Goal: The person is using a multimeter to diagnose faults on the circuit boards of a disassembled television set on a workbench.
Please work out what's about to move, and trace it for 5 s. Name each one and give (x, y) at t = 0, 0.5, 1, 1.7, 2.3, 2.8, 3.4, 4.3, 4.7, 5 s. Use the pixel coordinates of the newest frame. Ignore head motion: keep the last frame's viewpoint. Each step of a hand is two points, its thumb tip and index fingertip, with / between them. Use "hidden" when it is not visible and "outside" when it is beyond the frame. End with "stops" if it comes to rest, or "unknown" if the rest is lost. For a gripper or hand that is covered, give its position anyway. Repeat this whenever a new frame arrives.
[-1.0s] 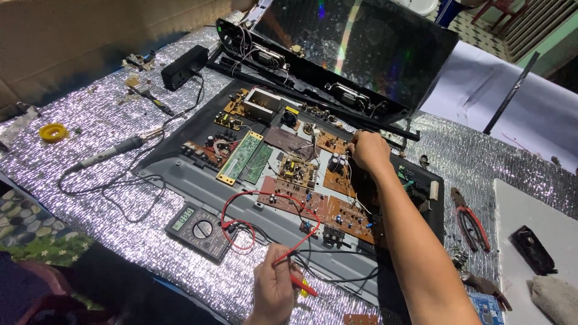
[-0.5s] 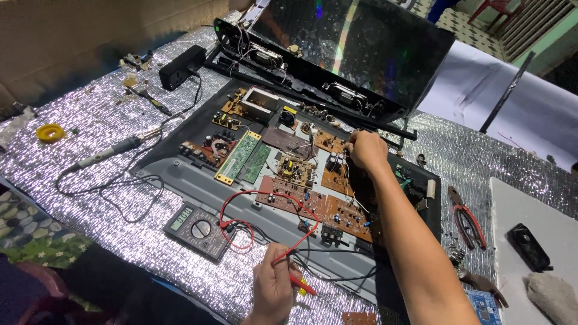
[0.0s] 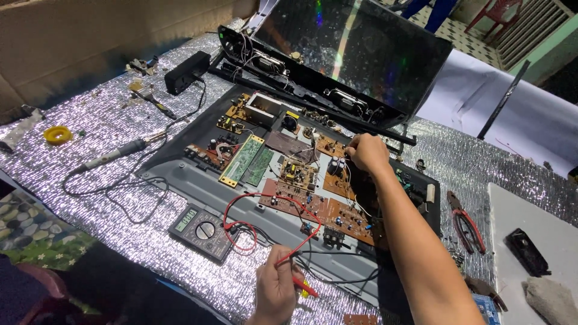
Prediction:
red multimeter probe: (303, 286) (303, 286) (307, 288) (310, 282) (371, 151) (384, 161) (381, 159) (382, 168) stops
black multimeter test lead: (311, 255) (311, 255) (311, 255) (352, 236) (403, 168) (402, 172) (396, 172) stops
left hand: (285, 255)/(298, 263) (285, 256)/(298, 263) (289, 254)/(300, 265) (293, 249)/(309, 254) (359, 123)/(369, 149) (381, 122)/(384, 148) (380, 131)/(380, 152) (384, 141)/(380, 160) (379, 141)/(377, 162) (376, 141)/(374, 161)
right hand: (347, 149)/(348, 152) (352, 141)/(353, 148) (331, 203)/(326, 199) (370, 244)/(363, 237) (418, 173)/(418, 168) (417, 173)/(418, 169) (411, 172)/(412, 169) stops

